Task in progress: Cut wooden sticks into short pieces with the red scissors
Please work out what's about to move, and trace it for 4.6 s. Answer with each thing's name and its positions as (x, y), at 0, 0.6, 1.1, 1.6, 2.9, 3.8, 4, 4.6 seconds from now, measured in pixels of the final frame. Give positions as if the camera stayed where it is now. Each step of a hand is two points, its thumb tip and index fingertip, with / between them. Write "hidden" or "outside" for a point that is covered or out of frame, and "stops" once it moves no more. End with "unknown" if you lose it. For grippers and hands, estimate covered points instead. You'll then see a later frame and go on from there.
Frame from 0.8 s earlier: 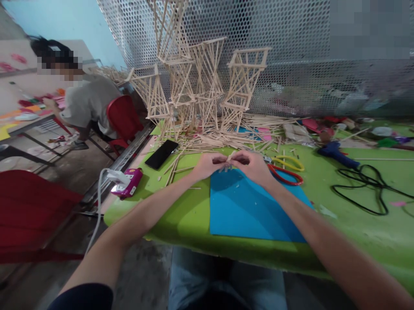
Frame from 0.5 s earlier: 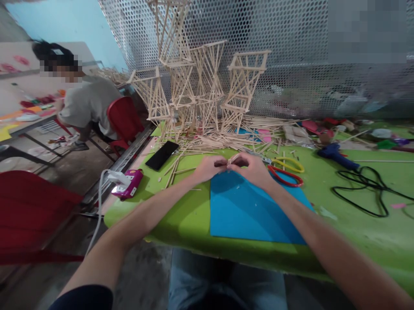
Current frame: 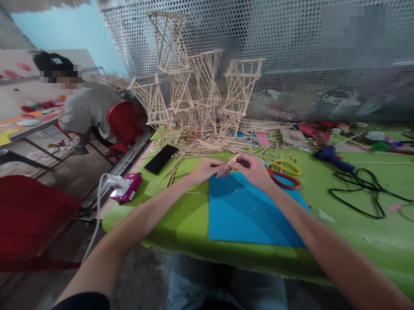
left hand: (229, 168)/(231, 170) (230, 175)/(230, 174) (230, 174)/(230, 173) (231, 171)/(234, 172) (228, 167)/(230, 166) (229, 175)/(229, 176) (230, 177)/(230, 178) (230, 180)/(233, 179)
right hand: (230, 163)/(230, 165) (230, 166)/(232, 161) (230, 164)/(232, 165) (231, 162)/(232, 163) (228, 183)/(227, 159) (229, 179)/(229, 155) (231, 177)/(230, 153) (231, 184)/(230, 160)

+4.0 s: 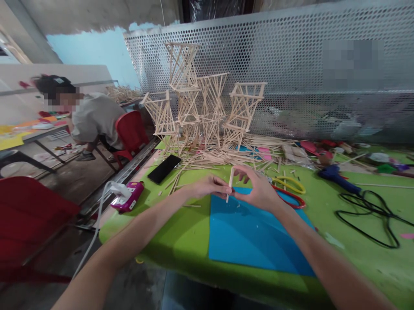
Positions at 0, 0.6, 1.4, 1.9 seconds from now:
right hand: (233, 192)/(233, 167) (233, 199)/(232, 174) (233, 183)/(231, 173) (230, 182)/(228, 180)

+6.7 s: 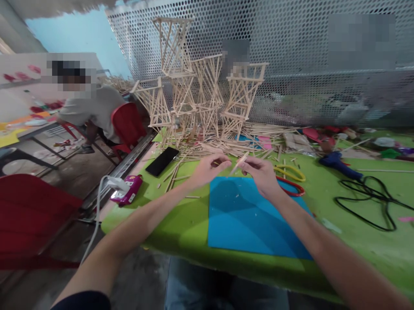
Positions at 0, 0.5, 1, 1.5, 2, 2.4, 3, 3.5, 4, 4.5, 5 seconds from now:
small bundle of wooden sticks: (239, 164) (237, 166) (237, 166) (237, 166) (249, 161) (252, 163) (250, 164) (244, 166) (237, 164) (230, 165) (228, 165)
left hand: (232, 163)/(229, 164) (225, 161)/(222, 165) (227, 162)/(222, 165) (227, 163)/(221, 166) (227, 162)/(232, 164) (227, 164)/(235, 167) (230, 169)/(235, 173) (235, 174)/(231, 173) (235, 174)/(235, 173) (228, 169)/(229, 162) (227, 171)/(231, 162)
right hand: (237, 163)/(237, 163) (236, 163)/(236, 165) (236, 164)/(236, 166) (236, 163)/(237, 166) (239, 161)/(240, 164) (236, 164)/(236, 166) (239, 165)/(241, 171) (245, 158)/(237, 165) (236, 163)/(234, 165) (239, 162)/(240, 161) (237, 162)/(239, 162)

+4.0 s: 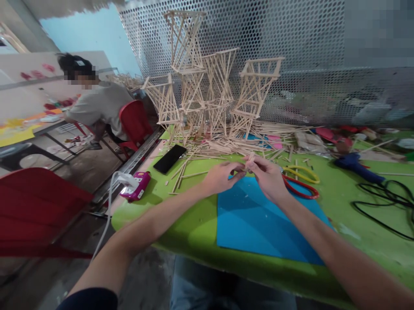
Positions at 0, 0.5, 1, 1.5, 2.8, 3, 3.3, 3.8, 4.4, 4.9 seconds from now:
small bundle of wooden sticks: (248, 164) (239, 163) (237, 164) (238, 158) (238, 158) (238, 159) stops
left hand: (245, 174)/(245, 172) (237, 168)/(239, 161) (237, 170)/(240, 161) (233, 162)/(234, 158) (235, 161)/(233, 155) (236, 162)/(234, 157) (236, 164)/(233, 158) (237, 165)/(235, 159) stops

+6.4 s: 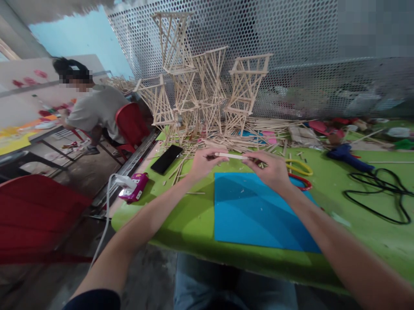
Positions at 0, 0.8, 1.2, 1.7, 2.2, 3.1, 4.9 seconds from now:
small bundle of wooden sticks: (232, 156) (232, 157) (232, 156) (232, 156) (233, 157) (237, 162) (218, 152)
scissors with red and yellow handles: (294, 173) (294, 173) (294, 173) (294, 173) (294, 173) (294, 173) (282, 157)
left hand: (229, 159)/(227, 153) (229, 160)/(228, 153) (229, 160)/(228, 153) (229, 160)/(228, 153) (228, 160)/(228, 154) (232, 165)/(232, 164) (223, 151)/(223, 156)
right hand: (244, 161)/(242, 157) (244, 161)/(242, 158) (245, 161)/(243, 157) (245, 160)/(244, 156) (246, 160)/(244, 157) (248, 164)/(242, 162) (267, 155)/(276, 158)

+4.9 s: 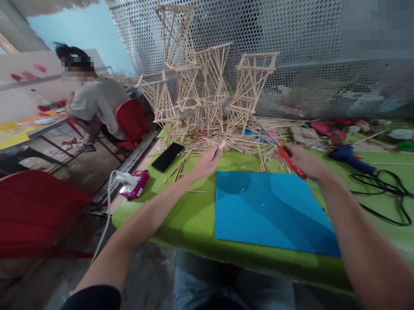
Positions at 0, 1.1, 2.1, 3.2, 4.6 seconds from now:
small bundle of wooden sticks: (219, 150) (221, 155) (221, 154) (223, 155) (226, 158)
scissors with red and yellow handles: (285, 156) (250, 171) (251, 170) (252, 171) hidden
left hand: (225, 149)/(225, 154) (226, 151)/(226, 157) (225, 152)/(225, 158) (226, 155)/(231, 160) (230, 157)/(227, 167)
right hand: (269, 154)/(278, 157) (237, 172)/(244, 177) (237, 171)/(248, 178) (238, 173)/(249, 176) unknown

